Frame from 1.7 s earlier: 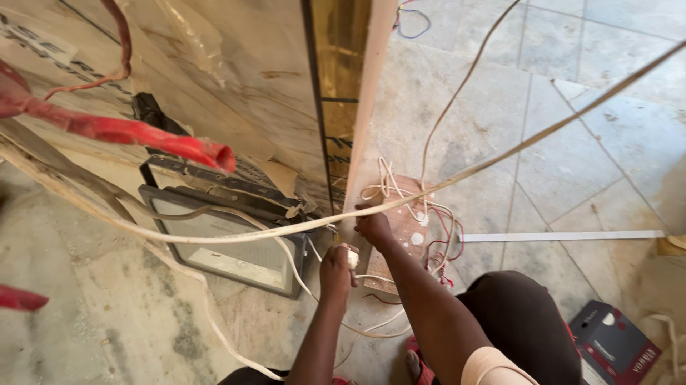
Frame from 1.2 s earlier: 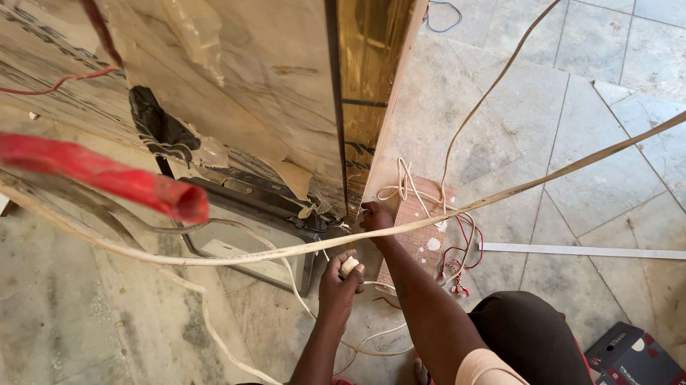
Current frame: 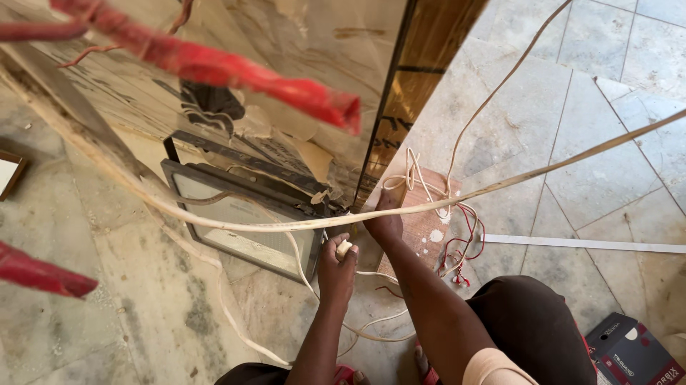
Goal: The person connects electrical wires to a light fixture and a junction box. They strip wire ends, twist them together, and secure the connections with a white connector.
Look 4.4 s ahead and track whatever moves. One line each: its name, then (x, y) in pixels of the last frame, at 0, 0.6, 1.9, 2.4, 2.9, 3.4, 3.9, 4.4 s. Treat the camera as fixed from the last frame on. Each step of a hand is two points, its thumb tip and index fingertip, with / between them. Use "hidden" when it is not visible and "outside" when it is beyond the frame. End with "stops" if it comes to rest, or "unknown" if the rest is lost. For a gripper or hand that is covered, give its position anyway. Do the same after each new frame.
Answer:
small white connector: (343, 249) (339, 251) (384, 222) (373, 219) (377, 220) (384, 216) (379, 249) (337, 237)
left hand: (355, 247)/(348, 236) (350, 247)/(342, 236) (375, 216)/(382, 206) (361, 209)/(373, 205) (363, 208)/(373, 213) (359, 206)/(376, 205) (371, 203)/(399, 210) (352, 190)/(367, 188)
right hand: (366, 213)/(377, 198) (365, 221)/(367, 223) (392, 212)/(397, 230) (382, 226)/(392, 238) (385, 233)/(397, 226) (385, 226)/(387, 205) (366, 235)/(378, 228) (356, 156)/(405, 105)

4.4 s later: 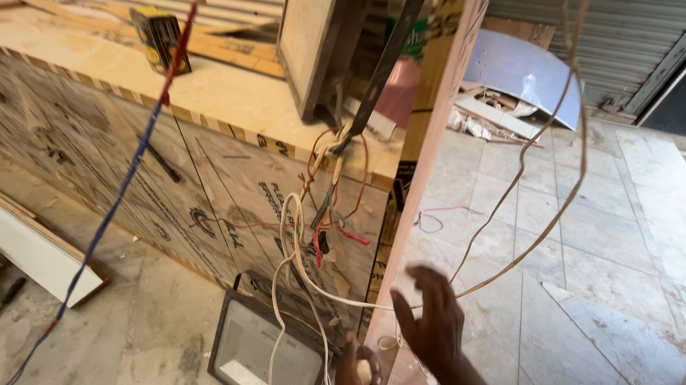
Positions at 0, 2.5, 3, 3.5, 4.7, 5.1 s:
left hand: (376, 334)/(386, 335) (443, 46)/(428, 38) unknown
right hand: (394, 292)/(412, 274) (407, 82)/(454, 52) (402, 91)/(449, 57) (391, 93)/(449, 52) (453, 109)/(513, 56) (476, 141)/(528, 87)

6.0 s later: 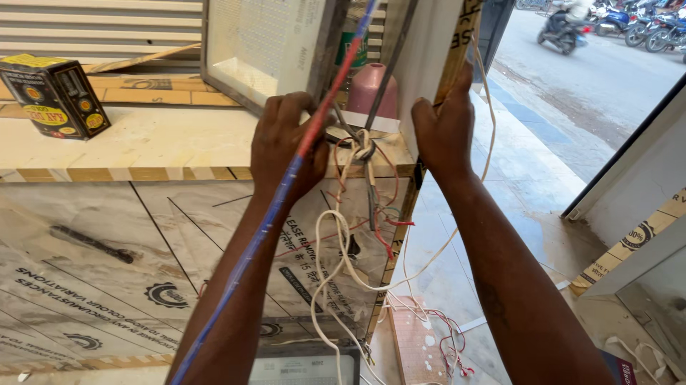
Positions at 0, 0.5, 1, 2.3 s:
knotted bundle of cables with red-taped ends: (368, 180) (368, 180) (368, 180) (335, 181)
left hand: (315, 137)/(325, 120) (294, 120)/(295, 101) (324, 116)/(298, 101) (348, 164)/(325, 107)
right hand: (423, 101)/(462, 51) (397, 184)/(401, 174) (413, 189)/(394, 176) (388, 145)/(372, 146)

